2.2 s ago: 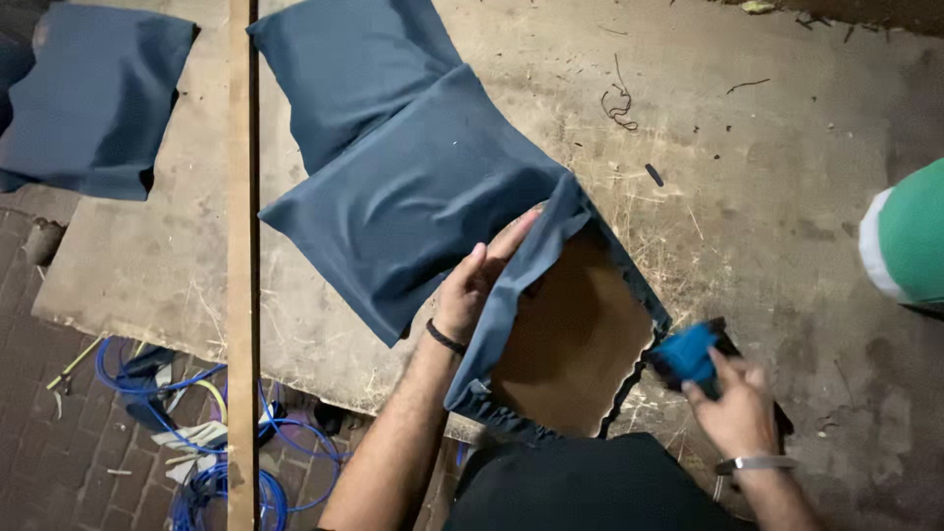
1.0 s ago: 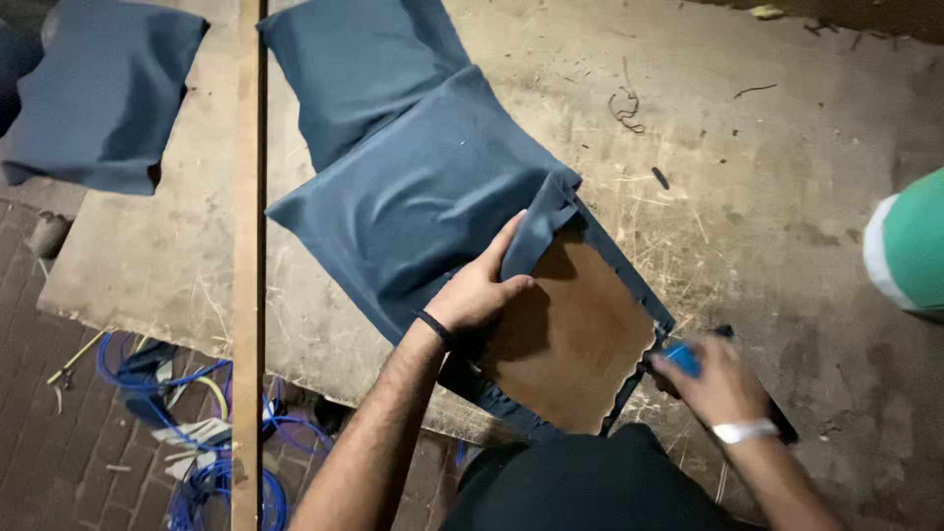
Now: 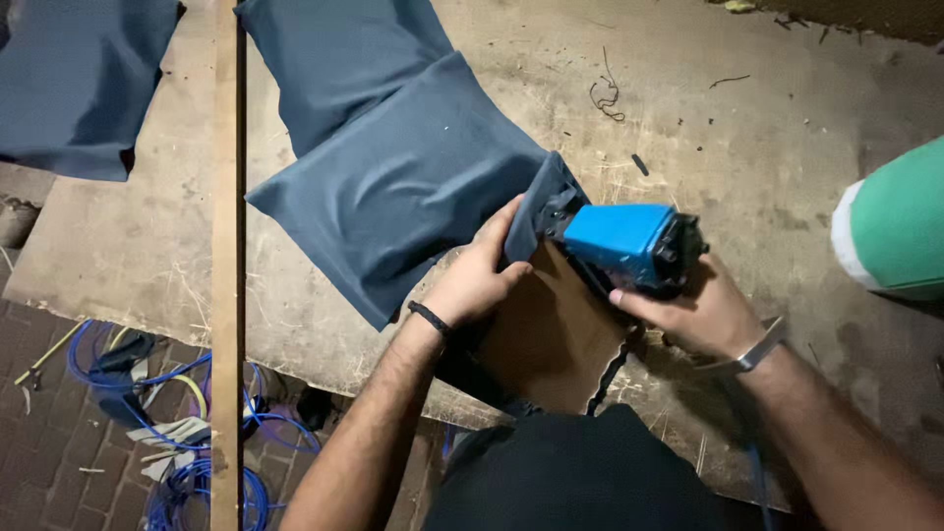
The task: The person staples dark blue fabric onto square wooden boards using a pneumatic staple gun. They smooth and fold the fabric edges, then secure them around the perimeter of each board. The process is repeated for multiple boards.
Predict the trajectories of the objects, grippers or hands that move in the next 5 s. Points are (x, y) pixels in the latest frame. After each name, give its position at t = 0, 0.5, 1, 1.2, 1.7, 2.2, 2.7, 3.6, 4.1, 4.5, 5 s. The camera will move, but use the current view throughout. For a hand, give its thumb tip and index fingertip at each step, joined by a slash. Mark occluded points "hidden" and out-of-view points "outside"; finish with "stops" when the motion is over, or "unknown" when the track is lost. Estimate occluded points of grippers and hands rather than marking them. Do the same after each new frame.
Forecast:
small wooden board upholstered in blue fabric: (543, 302) (540, 304) (548, 293) (554, 292) (566, 284) (558, 286) (554, 311) (738, 137) (722, 137) stops
blue pneumatic staple gun: (631, 251) (604, 276) (594, 307) (592, 308) (575, 334) (583, 332) (698, 379) (814, 361) (813, 350) (837, 361) (837, 361)
PLY-marked board with blue fabric cover: (398, 180) (398, 180) (398, 180) (398, 180) (398, 180) (398, 180) (398, 180) (398, 180) (398, 180) (398, 180) (469, 203)
left hand: (529, 270)/(518, 191) (534, 284)/(516, 191) (487, 314)/(484, 261) (494, 320)/(487, 257) (501, 369)/(487, 255) (422, 321)/(479, 274) (451, 308)/(461, 303) (679, 186)/(680, 192) (498, 239)/(485, 219) (408, 267)/(359, 254) (363, 256)/(388, 254)
right hand: (619, 301)/(627, 266) (598, 324)/(613, 299) (578, 355)/(592, 319) (573, 359)/(589, 329) (563, 375)/(591, 366) (568, 384)/(592, 371) (674, 417)/(706, 433) (817, 397)/(849, 354) (782, 351)/(797, 332) (541, 205)/(546, 162) (580, 187)/(589, 195)

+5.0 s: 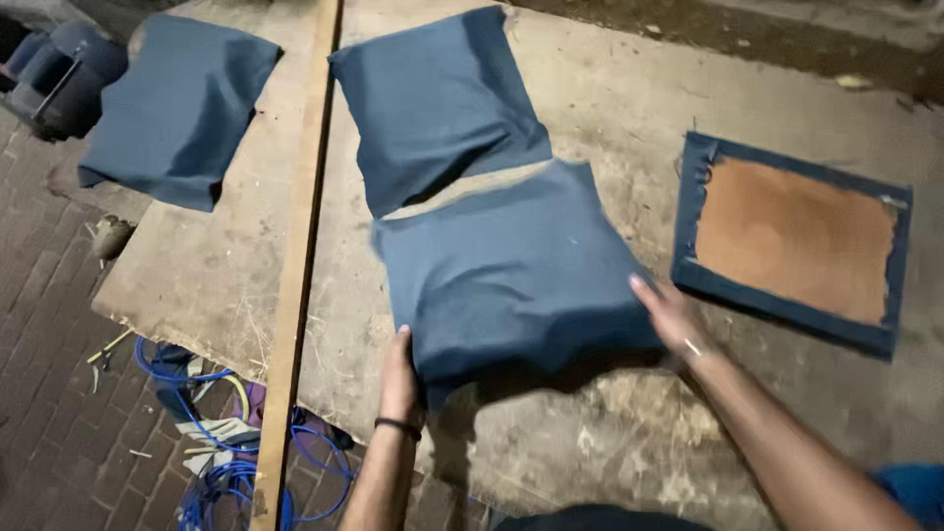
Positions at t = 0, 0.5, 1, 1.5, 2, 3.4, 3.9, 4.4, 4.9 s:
PLY-marked board with blue fabric cover: (513, 280) (672, 423) (667, 437) (655, 404) (659, 418) (696, 432) (683, 429) (682, 431) (663, 413)
left hand: (403, 331)/(428, 325) (545, 447)/(522, 438) (502, 434)/(492, 431) (497, 423)/(488, 423) (495, 399)/(484, 386) (629, 443)/(626, 398) (550, 453)/(520, 422) (493, 456)/(483, 447) (467, 433)/(457, 424)
right hand: (631, 279)/(640, 281) outside outside outside/(789, 525) (828, 517)/(814, 492) (719, 491)/(765, 444) outside/(802, 505) outside outside

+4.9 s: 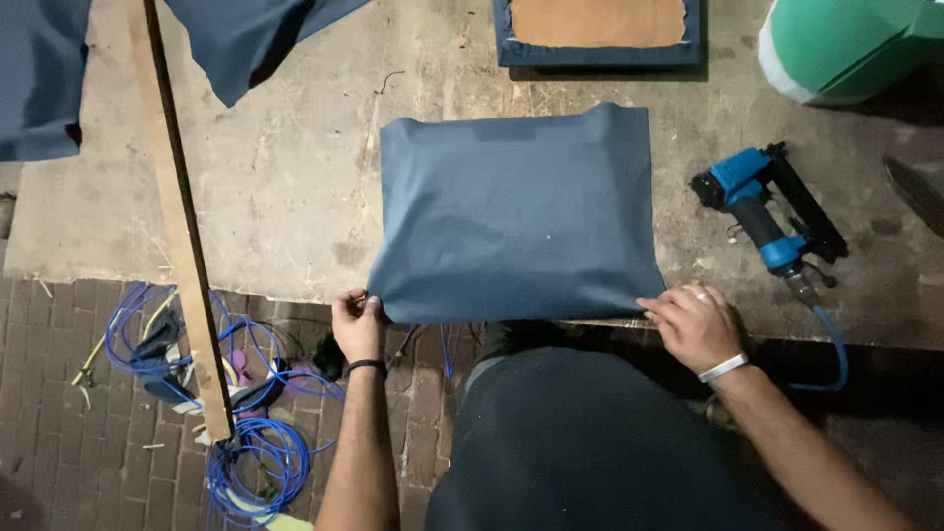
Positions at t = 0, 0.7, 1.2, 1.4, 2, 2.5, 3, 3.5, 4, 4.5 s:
blue pneumatic staple gun: (764, 208) (764, 208) (764, 208) (764, 208) (764, 208) (764, 208) (764, 208) (764, 208) (764, 208) (693, 196)
PLY-marked board with blue fabric cover: (518, 217) (529, 229) (529, 229) (526, 224) (575, 202) (500, 236) (476, 224) (480, 212) (487, 214) (480, 208)
left hand: (374, 299)/(361, 293) (487, 258)/(478, 215) (432, 164)/(410, 140) (448, 238)/(416, 208) (395, 193)/(387, 167) (438, 186)/(425, 171) (584, 176)/(574, 157) (585, 182)/(583, 148) (592, 196)/(600, 176) (590, 187)/(591, 178)
right hand: (650, 316)/(644, 308) (551, 298)/(551, 246) (571, 279)/(584, 235) (595, 263)/(652, 224) (712, 172)/(726, 143) (623, 220)/(630, 218) (629, 169)/(626, 183) (596, 181)/(602, 180) (684, 204)/(700, 192) (693, 225)/(719, 220)

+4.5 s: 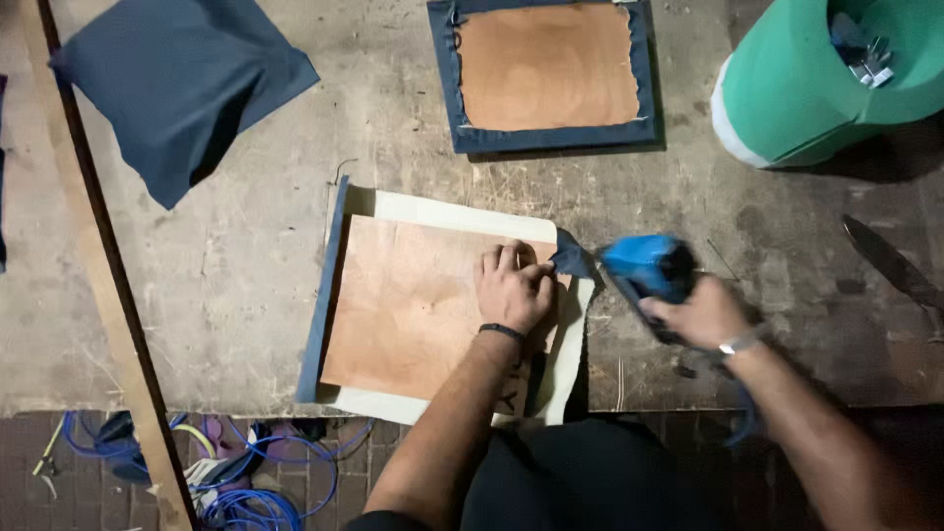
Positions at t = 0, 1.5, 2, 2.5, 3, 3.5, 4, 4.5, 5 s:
blue pneumatic staple gun: (653, 277) (705, 290) (707, 344) (707, 344) (707, 344) (703, 295) (478, 272) (629, 263) (636, 348)
PLY-marked board with blue fabric cover: (440, 310) (463, 323) (441, 362) (447, 351) (448, 337) (454, 329) (443, 338) (425, 277) (417, 258)
left hand: (551, 279)/(551, 268) (359, 270)/(321, 259) (386, 293)/(369, 259) (394, 192)/(469, 188) (438, 235)/(428, 167) (426, 241)/(410, 171) (426, 245)/(406, 178) (396, 187)/(381, 127) (325, 199)/(357, 114)
right hand: (656, 306)/(680, 296) (689, 321)/(724, 279) (447, 241)/(443, 251) (487, 204)/(469, 216) (487, 215)/(478, 232) (677, 322)/(742, 276) (509, 296)/(522, 275) (611, 292)/(637, 273) (425, 353)/(439, 379)

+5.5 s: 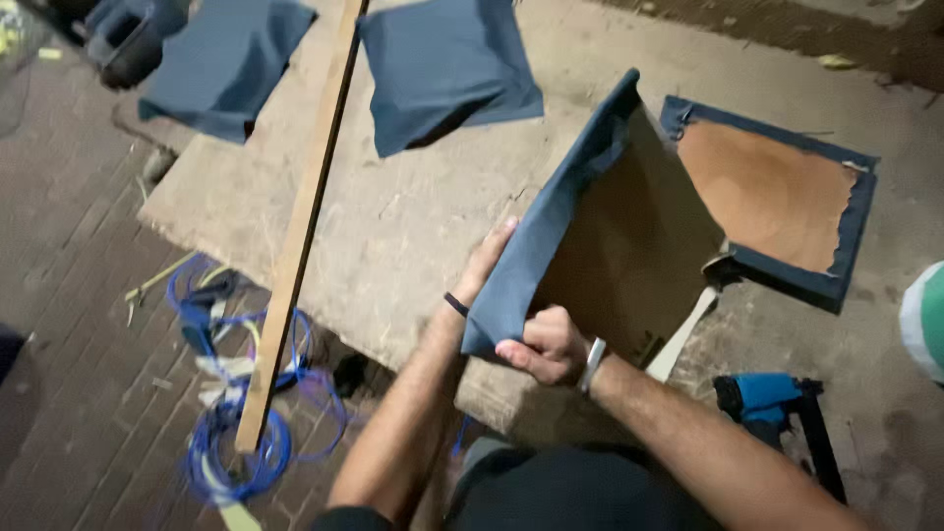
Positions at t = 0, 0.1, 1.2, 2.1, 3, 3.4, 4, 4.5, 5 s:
blue pneumatic staple gun: (777, 416) (777, 416) (699, 386) (705, 384) (751, 399) (728, 386) (774, 234) (728, 256) (673, 339)
PLY-marked board with blue fabric cover: (605, 251) (594, 269) (589, 253) (596, 262) (626, 260) (619, 252) (624, 263) (613, 262) (616, 256)
left hand: (511, 225)/(537, 232) (488, 251)/(515, 253) (516, 329)/(492, 253) (519, 298)/(541, 229) (605, 223)/(612, 153) (589, 225)/(600, 131) (599, 227)/(614, 132) (583, 243)/(611, 135) (573, 191)/(609, 166)
right hand: (504, 358)/(519, 364) (495, 358)/(511, 362) (670, 403)/(693, 388) (674, 372)/(712, 346) (648, 194)/(626, 224) (671, 379)/(727, 357) (704, 263)/(737, 227) (669, 288)/(689, 259) (638, 354)/(656, 338)

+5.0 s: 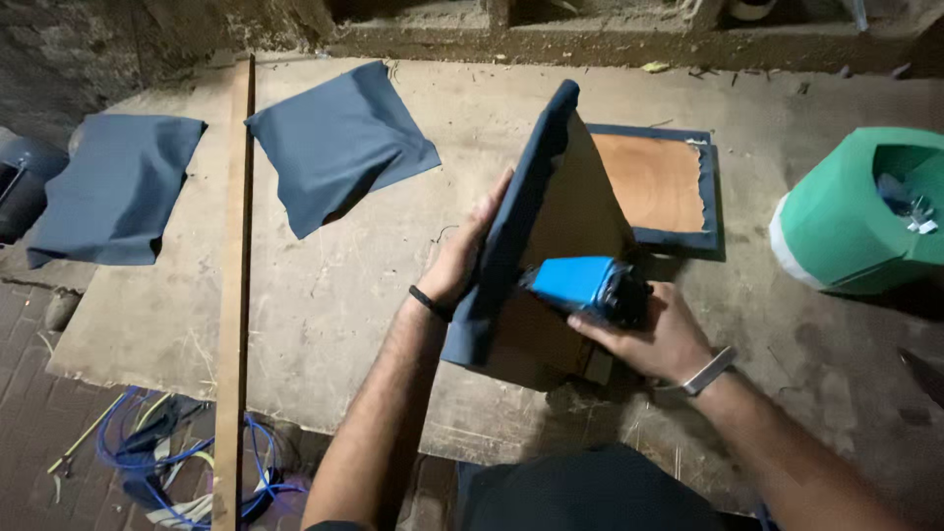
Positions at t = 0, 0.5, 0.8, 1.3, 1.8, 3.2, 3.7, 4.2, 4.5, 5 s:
blue pneumatic staple gun: (587, 292) (718, 347) (756, 344) (756, 344) (756, 344) (737, 350) (578, 282) (506, 269) (636, 315) (533, 345)
PLY-marked board with blue fabric cover: (538, 248) (510, 284) (518, 325) (577, 296) (568, 285) (473, 331) (459, 343) (435, 363) (435, 349) (425, 340)
left hand: (485, 202)/(511, 175) (419, 285)/(430, 283) (423, 344)/(435, 336) (403, 291)/(436, 279) (546, 289)/(583, 213) (458, 243)/(471, 217) (436, 271)/(441, 236) (412, 290)/(420, 253) (280, 386)/(318, 369) (341, 384)/(358, 375)
right hand: (584, 328)/(595, 310) (694, 369)/(720, 334) (618, 329)/(620, 329) (694, 222)/(644, 192) (704, 192)/(675, 195) (697, 374)/(752, 336) (589, 334)/(605, 308) (531, 310)/(546, 303) (635, 347)/(659, 306) (371, 362)/(343, 335)

